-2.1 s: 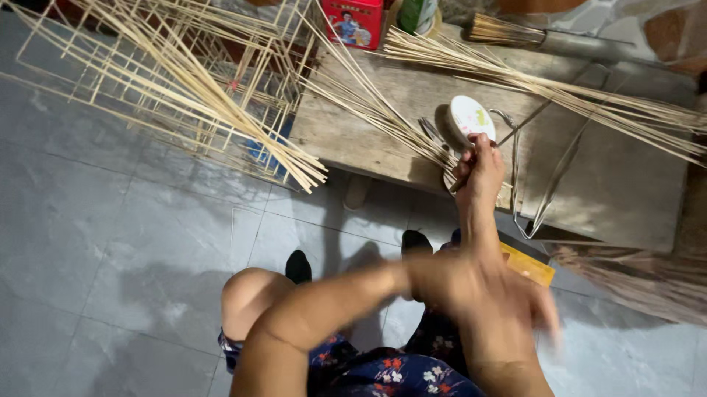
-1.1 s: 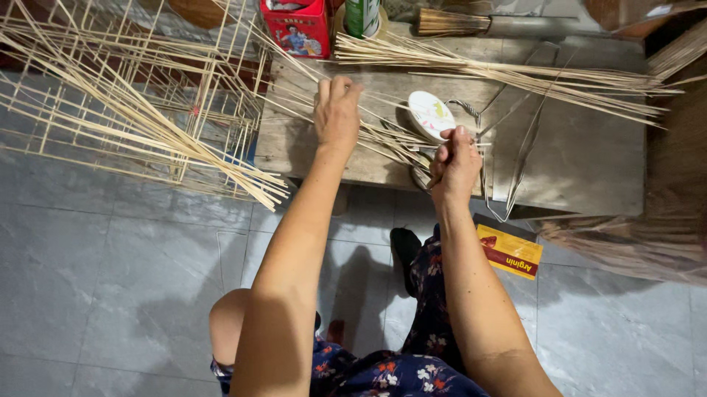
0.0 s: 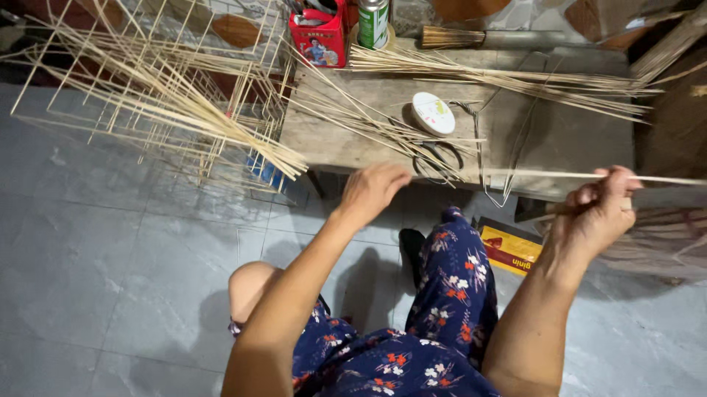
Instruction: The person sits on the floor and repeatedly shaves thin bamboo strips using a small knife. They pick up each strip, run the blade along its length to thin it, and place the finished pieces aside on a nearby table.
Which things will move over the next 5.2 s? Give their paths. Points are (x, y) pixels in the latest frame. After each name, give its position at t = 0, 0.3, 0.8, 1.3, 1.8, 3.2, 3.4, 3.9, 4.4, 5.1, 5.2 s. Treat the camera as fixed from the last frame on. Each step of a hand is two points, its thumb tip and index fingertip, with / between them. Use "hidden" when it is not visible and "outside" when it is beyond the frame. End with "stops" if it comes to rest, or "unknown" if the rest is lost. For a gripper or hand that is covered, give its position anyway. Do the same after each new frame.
small knife with wooden handle: (470, 166) (459, 187) (339, 216) (324, 245) (316, 263) (306, 265) (309, 259) (320, 257) (312, 261) (316, 258) (319, 258)
thin bamboo strip: (563, 174) (403, 242) (294, 281) (293, 280) (297, 282) (300, 261) (302, 258) (304, 256) (296, 251) stops
left hand: (403, 182)/(403, 176) (352, 215)/(357, 198) (292, 248)/(284, 229) (296, 250)/(288, 233) (298, 254)/(289, 238) (299, 252)/(294, 236) (301, 250)/(296, 234) (299, 247)/(291, 238) (289, 248)/(280, 246) (296, 246)/(293, 240) (295, 249)/(287, 237)
right hand: (626, 171)/(615, 171) (415, 212)/(412, 212) (352, 233)/(334, 225) (332, 272)/(319, 243) (327, 287)/(311, 240) (317, 286)/(310, 239) (317, 284)/(312, 237) (336, 262)/(311, 233) (323, 276)/(307, 235) (325, 269)/(312, 233) (328, 271)/(314, 236)

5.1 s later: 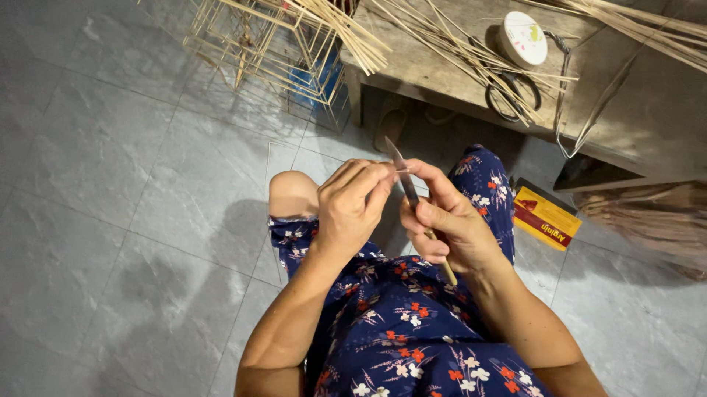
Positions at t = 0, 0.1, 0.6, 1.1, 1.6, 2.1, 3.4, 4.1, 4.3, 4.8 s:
small knife with wooden handle: (410, 192) (411, 192) (387, 197) (386, 194) (399, 205) (458, 152) (501, 133) (490, 170) (444, 195) (441, 181)
thin bamboo strip: (399, 173) (396, 175) (376, 193) (375, 201) (392, 187) (425, 174) (411, 201) (387, 176) (405, 178) (392, 194)
left hand: (391, 174)/(392, 166) (393, 176)/(392, 160) (374, 206)/(365, 201) (61, 296)/(113, 229) (367, 230)/(382, 218) (334, 254)/(348, 240) (353, 250)/(369, 240) (360, 220)/(374, 209) (378, 219)/(391, 207) (382, 212)/(396, 208)
right hand: (424, 205)/(405, 165) (424, 207)/(406, 168) (399, 219)/(386, 182) (399, 225)/(393, 190) (399, 222)/(414, 176) (454, 182)/(470, 138) (494, 165)/(512, 126) (489, 181)/(482, 156) (452, 212)/(445, 169) (446, 202)/(434, 164)

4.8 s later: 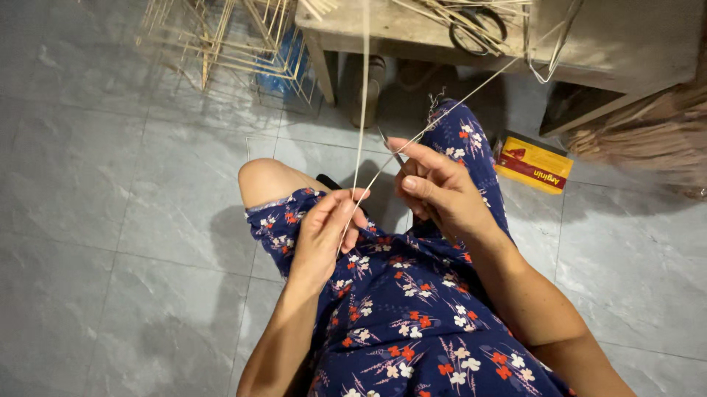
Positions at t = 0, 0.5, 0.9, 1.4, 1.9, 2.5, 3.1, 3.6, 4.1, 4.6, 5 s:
small knife with wooden handle: (400, 161) (394, 156) (397, 157) (401, 157) (379, 183) (355, 210) (392, 183) (411, 156) (471, 122) (589, 80) (612, 134)
thin bamboo strip: (357, 182) (352, 179) (350, 178) (344, 174) (345, 174) (325, 166) (281, 165) (183, 158) (108, 164) (55, 176) (59, 202)
left hand: (349, 203)/(364, 196) (351, 198)/(362, 193) (350, 196)/(361, 192) (348, 194)/(358, 192) (348, 191)/(360, 192) (327, 184)/(342, 178) (288, 175)/(303, 169) (197, 164)/(208, 152) (112, 165)/(119, 148) (54, 173)/(64, 158) outside
right hand: (407, 182)/(391, 144) (401, 178)/(395, 134) (403, 177)/(394, 138) (408, 178)/(399, 139) (411, 185)/(394, 150) (374, 225)/(351, 198) (406, 195)/(383, 174) (423, 166)/(408, 144) (477, 129)/(471, 103) (592, 91)/(595, 75) (624, 65)/(621, 67)

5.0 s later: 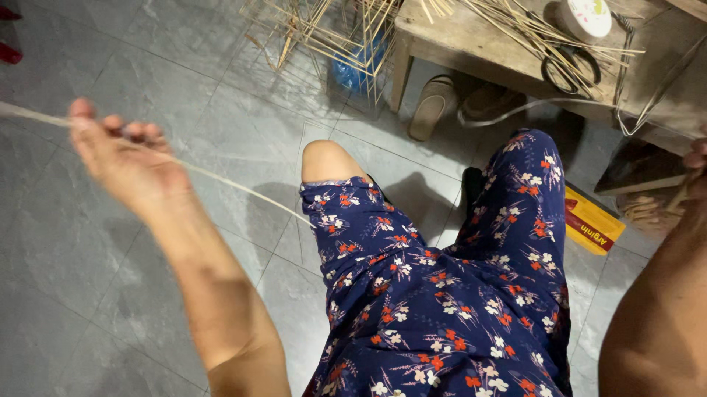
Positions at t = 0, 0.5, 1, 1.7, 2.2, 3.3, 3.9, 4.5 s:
small knife with wooden handle: (683, 193) (586, 188) (430, 181) (424, 152) (487, 129) (579, 97) (531, 125) (488, 150)
thin bamboo strip: (133, 143) (287, 118) (356, 149) (389, 164) (335, 132) (581, 71) (550, 120) (508, 93)
left hand: (76, 119)/(80, 100) (304, 125)/(309, 119) (364, 162)/(366, 153) (372, 176)/(371, 169) (335, 143)/(355, 138) (437, 254)/(432, 251) (422, 292)/(415, 290) (421, 283)/(415, 280)
right hand: outside (485, 167)/(473, 138) (438, 205)/(435, 142) (441, 174)/(420, 135) (460, 152)/(457, 130) (550, 101)/(538, 94) (490, 186)/(474, 187) (470, 156)/(451, 156)

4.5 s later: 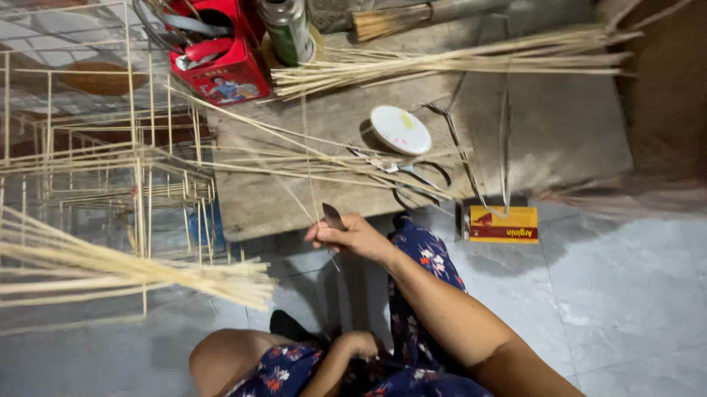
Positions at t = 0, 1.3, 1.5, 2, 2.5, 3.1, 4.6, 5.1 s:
small knife with wooden handle: (335, 219) (494, 112) (494, 112) (502, 94) (361, 120) hidden (391, 204) (399, 193)
thin bamboo strip: (309, 182) (500, 74) (502, 72) (498, 66) (488, 98) stops
thin bamboo strip: hidden hidden hidden hidden hidden (343, 94) (350, 200) (370, 201)
left hand: (377, 333)/(373, 332) (332, 242)/(332, 236) (331, 244)/(331, 237) (331, 242)/(331, 235) (332, 242)/(331, 235) (332, 241)/(331, 235) (407, 298)/(410, 297) (390, 285)/(399, 275)
right hand: (320, 234)/(309, 239) (489, 122)/(495, 114) (488, 119)/(494, 112) (494, 106)/(494, 99) (367, 132)/(364, 113) (366, 115)/(374, 110) (372, 223)/(369, 222) (380, 211)/(374, 208)

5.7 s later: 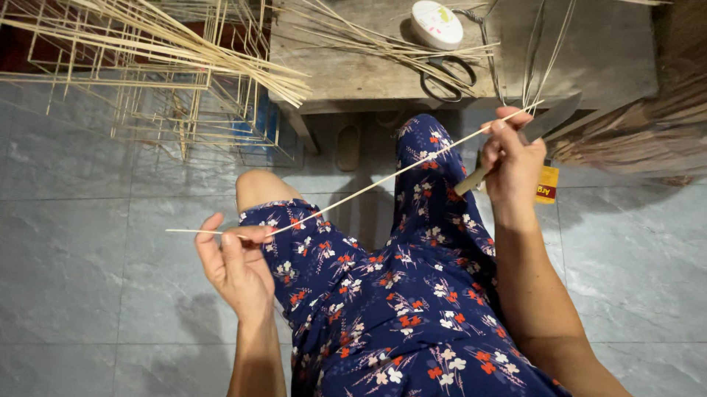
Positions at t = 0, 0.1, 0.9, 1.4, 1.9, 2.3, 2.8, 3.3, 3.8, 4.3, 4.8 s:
small knife with wooden handle: (528, 132) (528, 130) (421, 216) (413, 206) (393, 224) (392, 224) (390, 220) (390, 220) (387, 221) (392, 219) (393, 218)
thin bamboo strip: (359, 193) (363, 196) (391, 203) (365, 204) (372, 221) (371, 217) (368, 200) (369, 200) (369, 197) (371, 202) (374, 207)
left hand: (226, 237)/(220, 219) (223, 228)/(217, 211) (382, 214)/(379, 193) (364, 207)/(361, 189) (364, 208)/(360, 191) (364, 207)/(359, 190) (363, 205)/(362, 189) (364, 205)/(361, 190) (366, 205)/(363, 191) (366, 203)/(364, 195) (366, 206)/(365, 199)
right hand: (499, 122)/(505, 111) (498, 124)/(504, 114) (388, 226)/(381, 220) (419, 214)/(382, 188) (404, 223)/(379, 190) (400, 224)/(378, 191) (400, 224)/(379, 189) (400, 224)/(379, 191) (393, 223)/(379, 191) (399, 214)/(381, 191) (401, 211)/(382, 196)

